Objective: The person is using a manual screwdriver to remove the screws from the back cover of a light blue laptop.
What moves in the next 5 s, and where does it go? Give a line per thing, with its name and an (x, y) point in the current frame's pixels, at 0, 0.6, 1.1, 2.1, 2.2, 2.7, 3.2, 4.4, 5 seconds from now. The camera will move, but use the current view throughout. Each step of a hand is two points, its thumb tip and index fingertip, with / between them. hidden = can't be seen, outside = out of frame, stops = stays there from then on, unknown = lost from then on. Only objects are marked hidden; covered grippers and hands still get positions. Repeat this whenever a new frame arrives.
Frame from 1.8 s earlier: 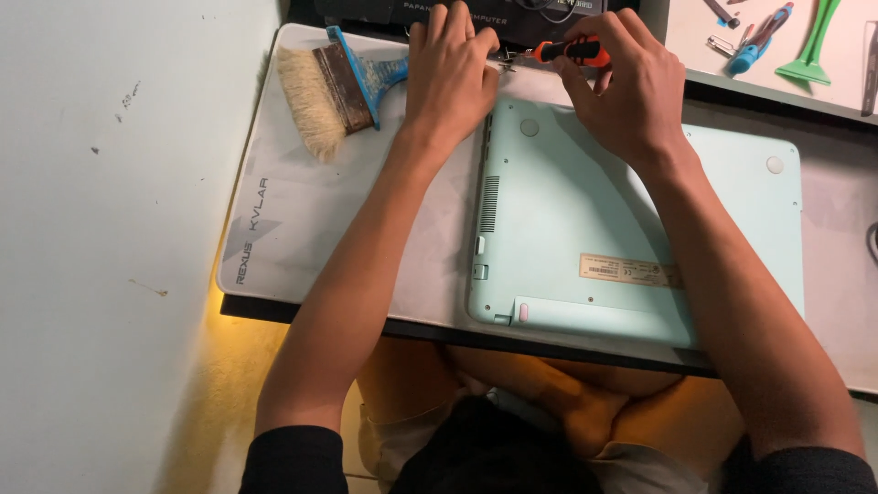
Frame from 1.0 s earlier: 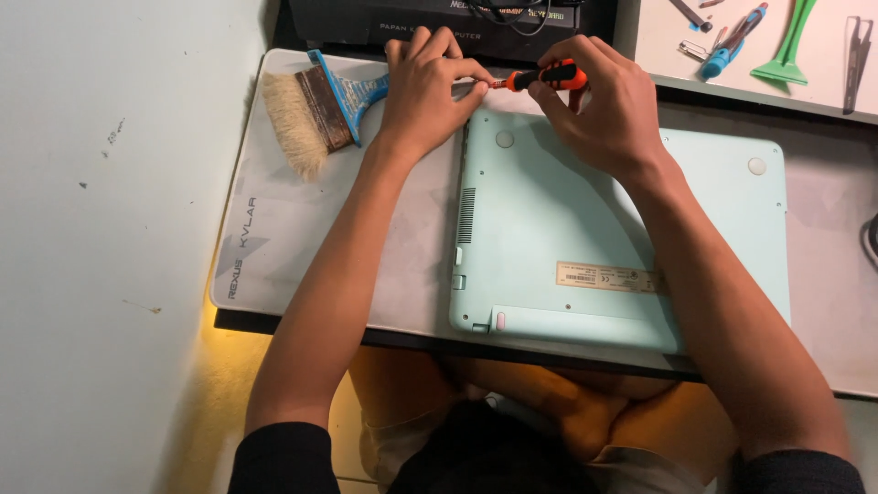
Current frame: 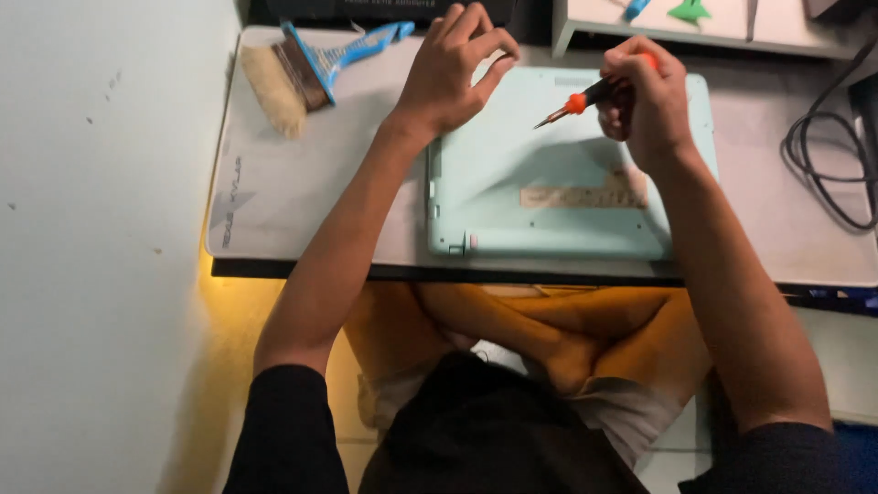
orange and black screwdriver: (595, 93) (532, 186) (469, 203) (441, 220) (440, 214) (434, 209) (446, 205) stops
left hand: (507, 59)/(507, 57) (478, 169)/(499, 153) (411, 208)/(431, 155) (447, 261)/(454, 180) (445, 262)/(452, 195) (447, 262)/(454, 178) (445, 262)/(452, 192) (446, 261)/(449, 197) (447, 260)/(451, 185)
right hand: (605, 58)/(614, 79) (529, 163)/(545, 168) (458, 204)/(470, 191) (440, 232)/(442, 232) (436, 228)/(438, 217) (405, 231)/(436, 205) (428, 233)/(432, 192) (414, 229)/(441, 197) (418, 218)/(433, 190)

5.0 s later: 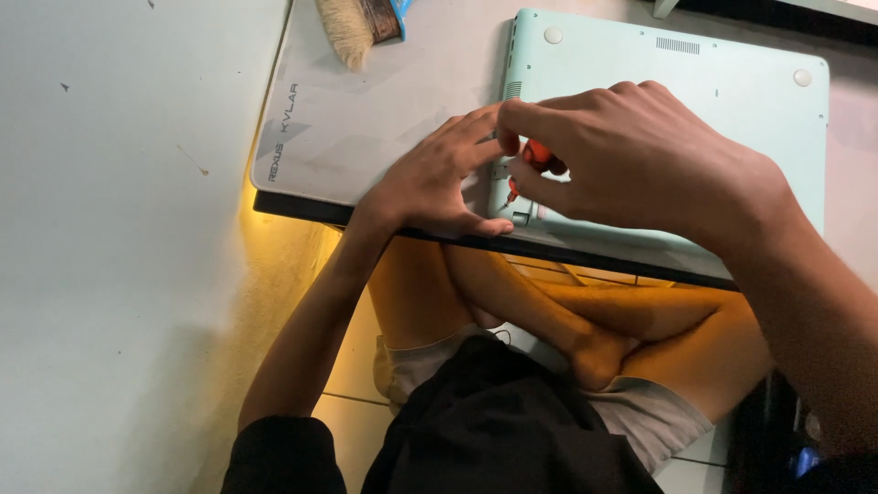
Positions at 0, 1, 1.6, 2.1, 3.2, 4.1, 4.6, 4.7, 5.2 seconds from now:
orange and black screwdriver: (532, 163) (598, 68) (649, 11) (671, 24) (677, 165) (650, 168) (642, 184) (642, 182) (645, 169)
left hand: (510, 230)/(527, 149) (506, 118)/(511, 116) outside outside (616, 155)/(633, 138) (605, 169)/(626, 141) (617, 146)/(626, 129) (616, 145)/(622, 131) (611, 113)/(621, 98)
right hand: (505, 176)/(521, 148) (589, 77)/(608, 53) (660, 10)/(677, 13) (680, 17)/(691, 13) (680, 143)/(696, 150) (617, 148)/(693, 191) (645, 172)/(722, 181) (632, 176)/(722, 179) (598, 171)/(654, 149)

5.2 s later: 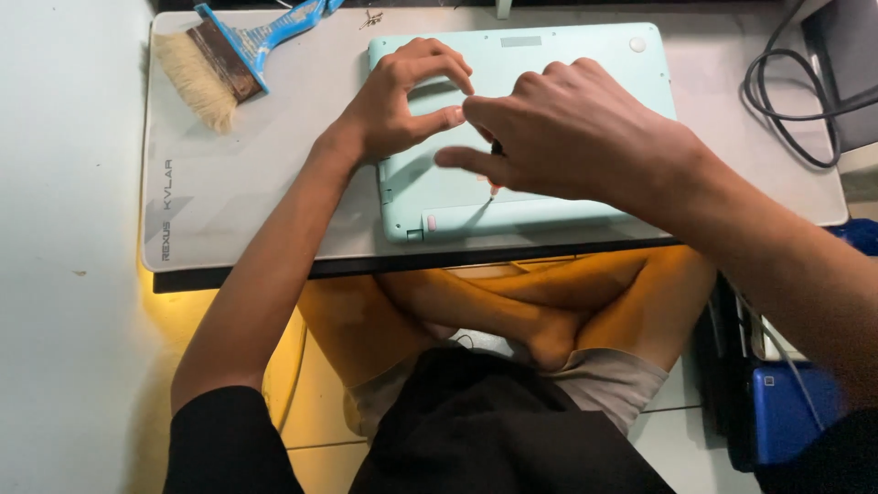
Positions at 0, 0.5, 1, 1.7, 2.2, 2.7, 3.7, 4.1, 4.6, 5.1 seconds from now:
orange and black screwdriver: (497, 162) (504, 169) (505, 158) (501, 162) (503, 161) (506, 154) (501, 150) stops
left hand: (460, 116)/(466, 100) (462, 116)/(464, 102) (457, 105)/(455, 99) (459, 106)/(458, 102) (460, 108)/(458, 103) (460, 108)/(459, 104) (461, 107)/(459, 105) (447, 72)/(442, 79) (444, 73)/(439, 79) (413, 24)/(427, 70)
right hand: (454, 175)/(501, 141) (480, 139)/(524, 133) (490, 169)/(511, 162) (477, 162)/(503, 156) (490, 174)/(502, 157) (478, 151)/(525, 139) (489, 171)/(498, 143) (482, 171)/(496, 135) (491, 153)/(502, 135) (468, 171)/(494, 135)

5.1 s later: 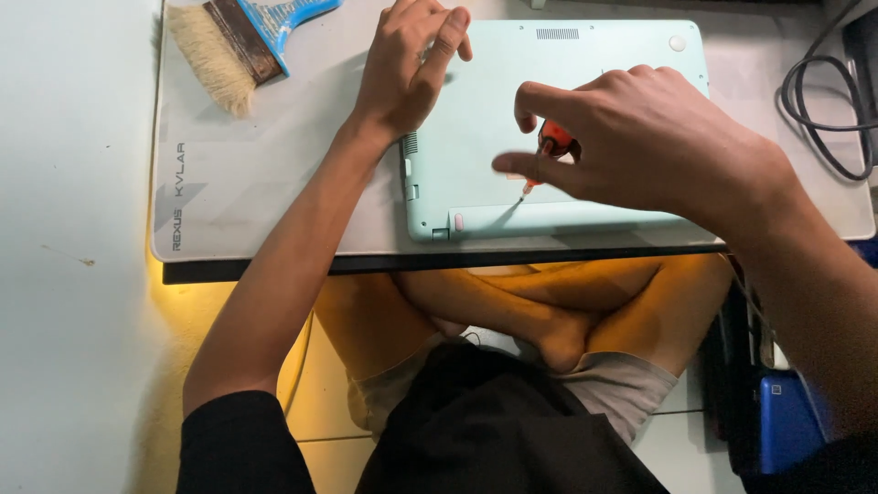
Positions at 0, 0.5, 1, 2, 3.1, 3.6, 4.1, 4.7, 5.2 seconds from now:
orange and black screwdriver: (546, 150) (545, 149) (541, 155) (541, 157) (552, 150) (553, 153) (554, 157) outside outside
small laptop screw: (521, 199) (521, 200) (519, 200) (520, 200) (520, 198) (522, 199) (521, 198) (466, 29) outside
left hand: (457, 16)/(462, 65) (476, 46)/(463, 62) (476, 48)/(464, 63) (477, 48)/(462, 64) (478, 49)/(464, 64) (479, 49)/(464, 63) (478, 49)/(464, 63) (467, 37)/(460, 44) outside
right hand: (507, 176)/(534, 139) (524, 174)/(539, 142) (530, 179)/(525, 146) (533, 175)/(514, 136) (515, 172)/(550, 145) (532, 179)/(546, 145) (541, 174)/(556, 147) outside outside

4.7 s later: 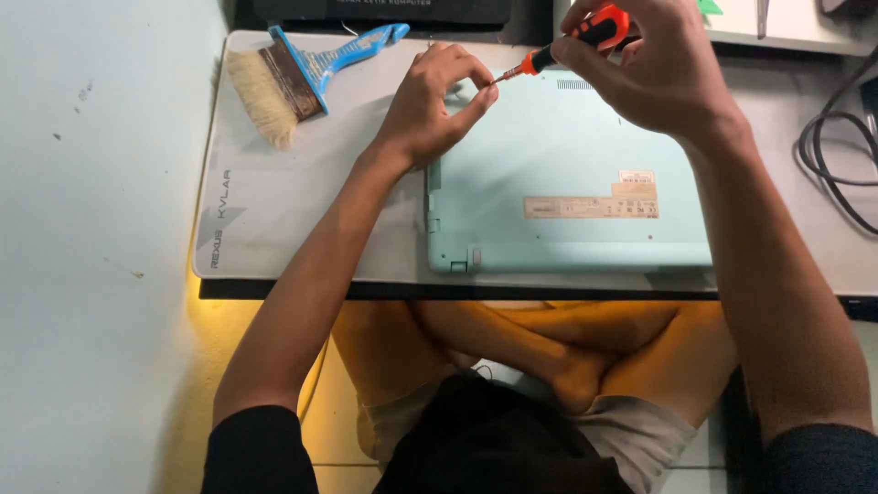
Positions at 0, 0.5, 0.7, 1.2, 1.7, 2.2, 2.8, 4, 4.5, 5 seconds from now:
orange and black screwdriver: (565, 48) (613, 24) (618, 24) (666, 18) (721, 175) (723, 196) (700, 238) (680, 204) (687, 206) (699, 208)
small laptop screw: (492, 82) (411, 44) (419, 50) (407, 55) hidden hidden hidden hidden hidden hidden
left hand: (493, 88)/(487, 94) (412, 42)/(408, 45) (420, 52)/(419, 44) (394, 50)/(396, 57) (418, 71)/(431, 63) (645, 205)/(673, 201) (635, 198)/(646, 211) (642, 203)/(647, 220) (642, 205)/(653, 220) (633, 208)/(644, 220)
right hand: (561, 43)/(571, 33) (609, 6)/(624, 9) (621, 0)/(637, 5) outside (720, 156)/(738, 149) (712, 188)/(733, 178) (679, 249)/(694, 237) (667, 195)/(724, 208) (668, 223)/(660, 212) (670, 227)/(664, 180)

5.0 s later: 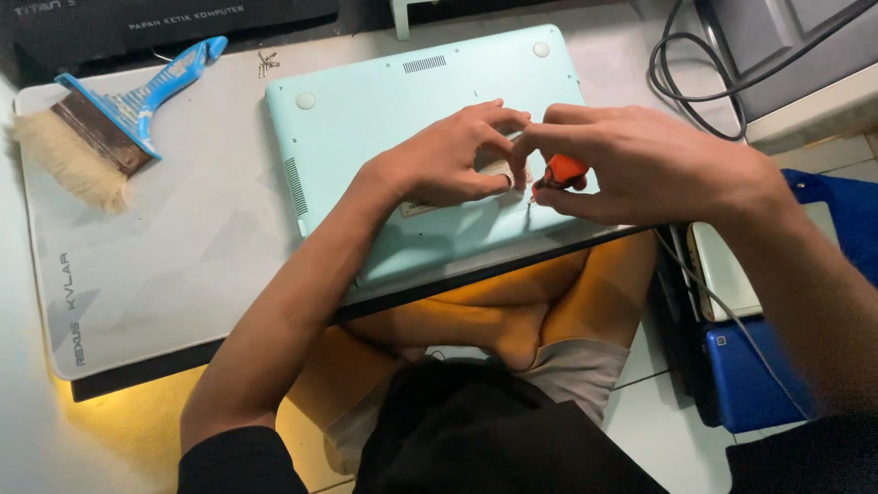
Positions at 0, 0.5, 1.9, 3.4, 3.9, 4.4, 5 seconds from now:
orange and black screwdriver: (557, 174) (558, 165) stops
left hand: (508, 183)/(523, 190) (509, 181)/(521, 190) (488, 140)/(505, 141) (500, 179)/(518, 191) stops
right hand: (536, 199)/(521, 153) (526, 182)/(543, 154) (538, 180)/(553, 140) (536, 173)/(543, 132) (529, 193)/(527, 139) (543, 169)/(541, 139) (551, 171)/(544, 141)

